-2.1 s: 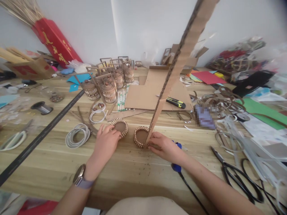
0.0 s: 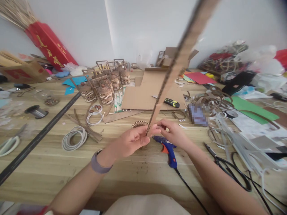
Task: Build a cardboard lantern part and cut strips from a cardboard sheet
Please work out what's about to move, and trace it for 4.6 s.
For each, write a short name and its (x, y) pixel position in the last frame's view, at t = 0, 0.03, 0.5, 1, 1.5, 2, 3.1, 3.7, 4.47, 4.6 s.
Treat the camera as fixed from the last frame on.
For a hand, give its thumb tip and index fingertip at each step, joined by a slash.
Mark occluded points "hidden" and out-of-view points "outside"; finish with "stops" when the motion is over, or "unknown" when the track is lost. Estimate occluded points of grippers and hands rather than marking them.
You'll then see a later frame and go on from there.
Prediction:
long cardboard strip: (173, 72) (172, 72) (175, 72) (176, 67) (178, 66) (180, 64) (146, 94) (137, 115) (143, 117) (137, 120)
round cardboard tray with ribbed rim: (139, 126) (139, 126) (139, 126) (139, 126) (139, 126) (139, 126) (139, 133) (130, 137) (124, 141) (124, 141)
round cardboard tray with ribbed rim: hidden hidden hidden hidden hidden hidden (139, 144) (130, 148) (125, 154) (125, 154)
left hand: (152, 138)/(158, 128) (153, 139)/(159, 128) (151, 139)/(158, 140) (151, 138)/(157, 137) (148, 134)/(152, 132) (148, 130)/(150, 131) (138, 124)/(137, 132) (122, 126)/(115, 137) (117, 126)/(112, 132) (117, 127)/(113, 133)
right hand: (157, 127)/(155, 130) (157, 126)/(155, 130) (153, 127)/(147, 132) (148, 135)/(144, 135) (147, 134)/(143, 135) (148, 130)/(149, 132) (145, 135)/(143, 137) (139, 143)/(134, 141) (143, 141)/(136, 138) (146, 126)/(143, 121)

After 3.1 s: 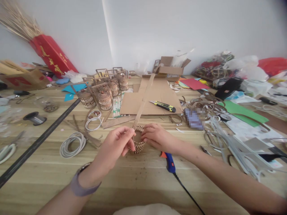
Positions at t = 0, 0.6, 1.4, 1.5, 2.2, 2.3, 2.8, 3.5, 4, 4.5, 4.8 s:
long cardboard strip: (143, 100) (133, 121) (139, 122) (133, 125) (134, 127) (135, 127) (134, 129) (132, 130) (133, 132) (136, 134) (137, 134)
round cardboard tray with ribbed rim: (138, 137) (128, 142) (122, 145) stops
round cardboard tray with ribbed rim: (138, 148) (129, 153) (122, 158) stops
left hand: (136, 128)/(135, 137) (120, 131)/(114, 141) (116, 131)/(111, 137) (116, 132)/(112, 138) (136, 125)/(131, 129) (141, 125)/(135, 130) (145, 128)/(136, 131) (142, 128)/(134, 131) (138, 130)/(131, 135) (139, 135)/(131, 138) (140, 137)/(130, 139)
right hand: (143, 140)/(141, 141) (137, 148)/(133, 146) (140, 144)/(135, 142) (143, 130)/(140, 126) (143, 126)/(140, 123) (143, 126)/(140, 123) (141, 127)/(139, 127) (138, 133)/(139, 129) (138, 132)/(138, 129) (139, 136)/(140, 137) (141, 137)/(142, 139)

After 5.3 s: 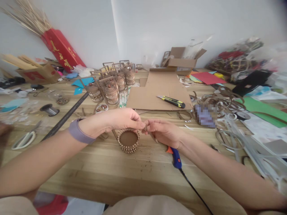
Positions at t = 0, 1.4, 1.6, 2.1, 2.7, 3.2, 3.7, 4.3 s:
long cardboard strip: (143, 128) (127, 128) (128, 127) (127, 126) (127, 127) (126, 128) (126, 127) (126, 126)
short cardboard strip: hidden hidden hidden (111, 115) (139, 158) (142, 146) (142, 142) (139, 135)
left hand: (148, 129)/(137, 130) (118, 108)/(115, 110) (117, 111)/(115, 108) (114, 108)/(112, 107) (133, 164)/(132, 171) (139, 151)/(141, 148) (118, 138)/(110, 129) (123, 138)/(118, 126)
right hand: (147, 132)/(144, 131) (142, 132)/(142, 134) (143, 131)/(142, 133) (142, 128)/(142, 133) (143, 132)/(142, 131) (141, 143)/(139, 137) (141, 139)/(139, 137) (139, 137)/(139, 137)

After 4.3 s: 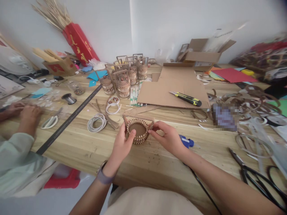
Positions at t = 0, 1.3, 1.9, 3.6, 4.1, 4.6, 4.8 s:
long cardboard strip: (138, 118) (147, 117) (140, 118) (133, 121) (131, 119) (138, 116) (141, 113)
short cardboard strip: (150, 128) (158, 118) hidden hidden hidden hidden hidden
left hand: (134, 129)/(129, 118) (135, 122)/(138, 126) (136, 122)/(139, 124) (137, 127)/(136, 131) (136, 125)/(134, 129) (131, 119)/(130, 129) (131, 119)/(127, 128)
right hand: (150, 130)/(150, 130) (157, 122)/(154, 122) (147, 111)/(145, 116) unknown

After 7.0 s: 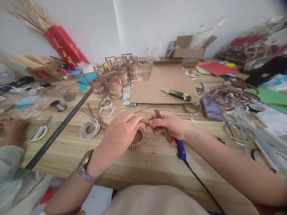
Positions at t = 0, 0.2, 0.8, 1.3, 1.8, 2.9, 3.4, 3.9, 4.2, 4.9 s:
long cardboard strip: (144, 121) (144, 120) (132, 120) (127, 120) (128, 122) (136, 117) (134, 119) (135, 124) (134, 118) (134, 118)
round cardboard tray with ribbed rim: (136, 137) (137, 136) (138, 134) (130, 165) (105, 149) stops
round cardboard tray with ribbed rim: (135, 147) (135, 147) (135, 147) (135, 147) (135, 147) (135, 147) (135, 147) (135, 147) (135, 147) (127, 132)
short cardboard strip: (164, 127) (162, 127) (160, 126) (158, 126) (159, 128) (161, 145) (158, 149) (147, 138) (140, 139) (141, 134)
left hand: (141, 122)/(141, 123) (141, 121)/(142, 122) (142, 135)/(139, 127) (116, 181)/(123, 187) (122, 155)/(122, 147) (145, 140)/(145, 141) (141, 140)/(142, 140) (147, 156)/(148, 153) (137, 151)/(141, 152) (137, 142)/(138, 140)
right hand: (148, 124)/(148, 125) (147, 126)/(148, 125) (144, 120)/(146, 124) (144, 122)/(146, 122) (144, 126)/(147, 124) (163, 116)/(153, 124) (167, 113)/(157, 121) (147, 105)/(143, 112) (139, 131)/(139, 129) (141, 137)/(139, 139)

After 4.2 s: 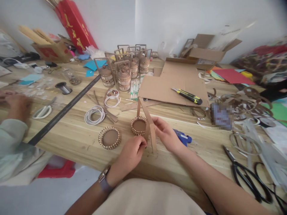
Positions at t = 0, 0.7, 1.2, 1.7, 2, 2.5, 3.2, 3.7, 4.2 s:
long cardboard strip: (147, 113) (147, 113) (147, 113) (147, 113) (147, 113) (146, 112) (145, 110) (147, 113) (151, 109)
short cardboard strip: (147, 134) (147, 129) (147, 129) (147, 128) (148, 128) (150, 128) (151, 126) (154, 126) (155, 124)
left hand: (141, 144)/(145, 147) (141, 137)/(142, 135) (141, 136)/(143, 132) (143, 134)/(143, 134) (144, 134)/(142, 136) (143, 134)/(144, 135) (143, 134)/(144, 136) (150, 137)/(149, 134) (147, 137)/(149, 132)
right hand: (149, 125)/(147, 123) (147, 132)/(145, 134) (149, 130)/(145, 131) (148, 129)/(145, 131) (159, 140)/(158, 138) (150, 133)/(150, 137) (147, 129)/(150, 139) (151, 129)/(153, 136) (153, 128)/(152, 132)

